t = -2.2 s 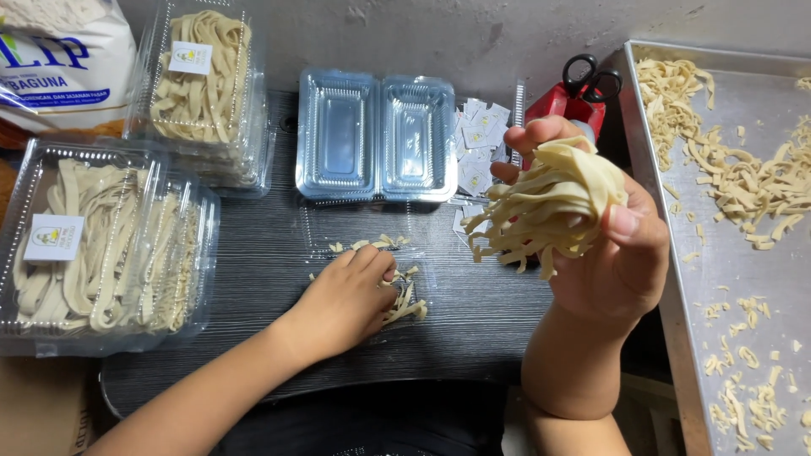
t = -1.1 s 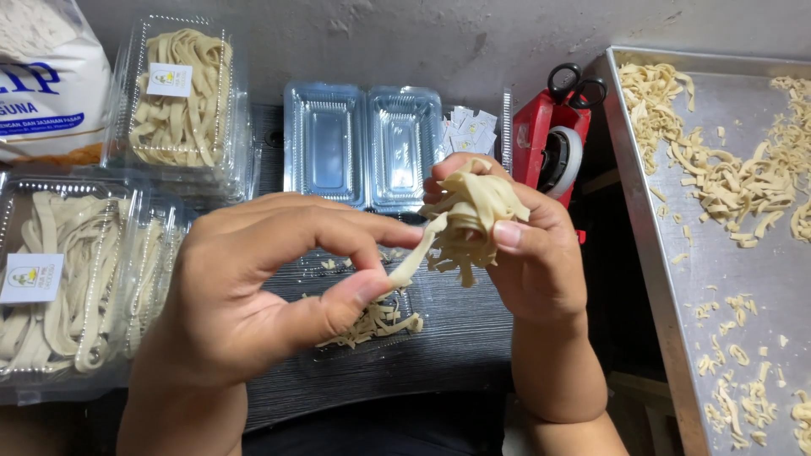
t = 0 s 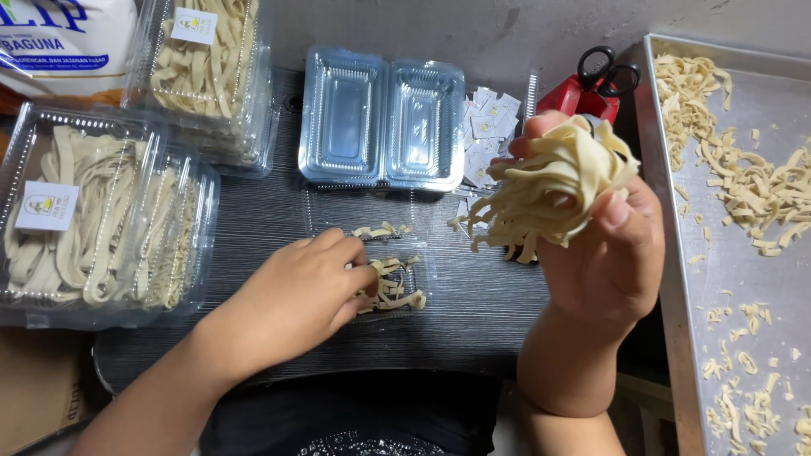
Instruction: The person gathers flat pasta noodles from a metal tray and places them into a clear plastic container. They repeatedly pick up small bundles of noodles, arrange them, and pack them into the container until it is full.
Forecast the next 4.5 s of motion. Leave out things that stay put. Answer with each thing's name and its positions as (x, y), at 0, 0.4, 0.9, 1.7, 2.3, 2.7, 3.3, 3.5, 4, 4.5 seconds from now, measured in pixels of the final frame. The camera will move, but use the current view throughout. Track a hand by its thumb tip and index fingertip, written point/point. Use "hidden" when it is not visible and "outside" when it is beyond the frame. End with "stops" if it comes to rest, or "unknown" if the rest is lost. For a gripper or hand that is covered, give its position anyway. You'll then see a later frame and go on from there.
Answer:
bundle of flat noodles: (558, 184) (566, 183) (522, 192) (459, 229) (485, 226) (492, 220) (495, 216) (494, 215) (504, 219) (496, 220)
thin noodle strand: hidden hidden (473, 284) (481, 224) hidden hidden hidden hidden hidden hidden
left hand: (360, 301)/(367, 293) (341, 296)/(348, 282) (429, 287)/(425, 285) (463, 242)/(466, 227) (434, 270)/(444, 252) (468, 290)/(445, 249) (432, 230)/(425, 238) (462, 270)/(433, 254) (459, 257)/(455, 244) (437, 208)/(442, 210)
right hand: (609, 200)/(556, 146) (620, 200)/(568, 136) (546, 212)/(503, 174) (442, 277)/(426, 240) (479, 263)/(453, 226) (483, 256)/(458, 215) (485, 251)/(463, 207) (486, 254)/(460, 204) (497, 259)/(470, 214) (487, 259)/(463, 206)

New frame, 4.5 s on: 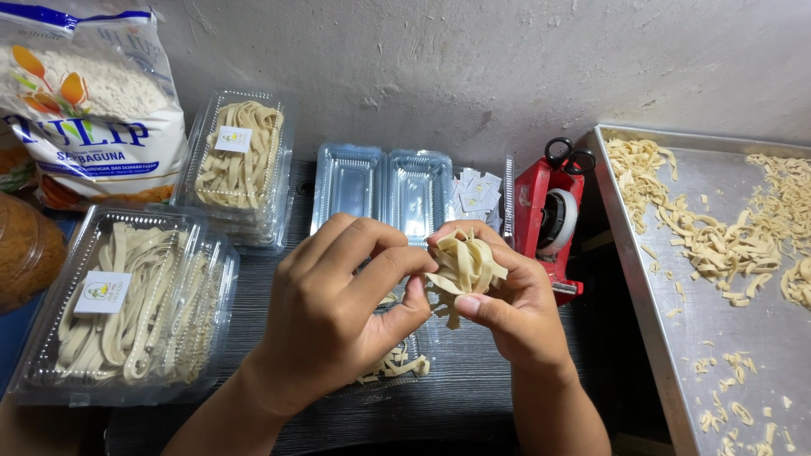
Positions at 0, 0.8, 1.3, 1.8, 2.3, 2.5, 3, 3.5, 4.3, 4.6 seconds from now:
bundle of flat noodles: (464, 270) (451, 270) (449, 266) (454, 265) (496, 270) (499, 266) (477, 265) (453, 260) stops
left hand: (417, 262)/(421, 263) (430, 266)/(434, 246) (464, 296)/(456, 232) (462, 309)/(453, 222) (397, 351)/(386, 337) (331, 343)/(319, 338) (352, 336)/(348, 333) (441, 285)/(432, 284) (453, 259)/(457, 224) (450, 288)/(448, 209)
right hand: (460, 301)/(440, 261) (446, 300)/(434, 276) (468, 275)/(435, 270) (470, 278)/(442, 269) (542, 266)/(489, 235) (545, 266)/(486, 228) (509, 264)/(467, 248) (460, 265)/(442, 262) (467, 269)/(433, 249) (471, 269)/(440, 227)

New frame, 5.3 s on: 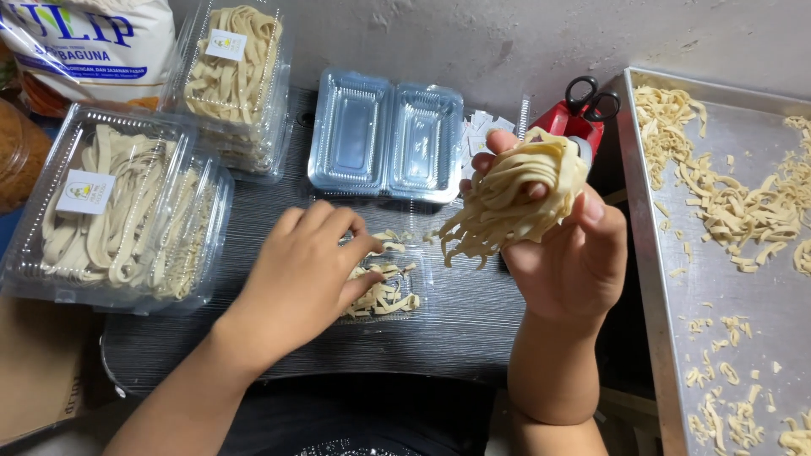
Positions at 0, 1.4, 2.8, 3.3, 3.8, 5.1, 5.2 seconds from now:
bundle of flat noodles: (520, 194) (397, 246) (471, 229) (458, 239) (462, 237) (473, 245) (479, 245)
left hand: (375, 277)/(372, 245) (359, 162)/(382, 133) (475, 219)/(468, 212) (473, 206)/(468, 200) (470, 194)/(460, 193) (462, 211)/(470, 191) (465, 215)/(479, 191)
right hand: (581, 197)/(517, 138) (434, 236)/(389, 233) (496, 205)/(461, 221) (478, 215)/(439, 232) (485, 229)/(436, 222) (507, 232)/(457, 220) (511, 231)/(458, 213)

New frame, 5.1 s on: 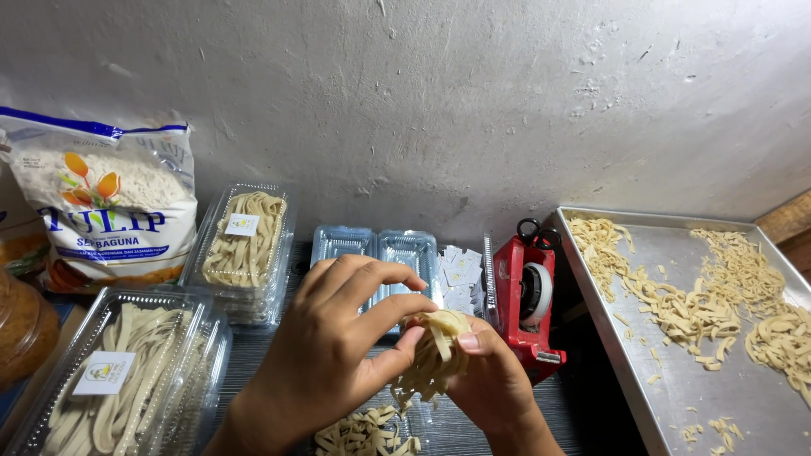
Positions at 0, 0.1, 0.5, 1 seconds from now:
left hand: (419, 324)/(422, 309) (421, 327)/(427, 308) (430, 339)/(429, 333) (438, 342)/(441, 334)
right hand: (460, 337)/(421, 332) (463, 336)/(421, 326) (450, 344)/(425, 353) (447, 341)/(431, 350)

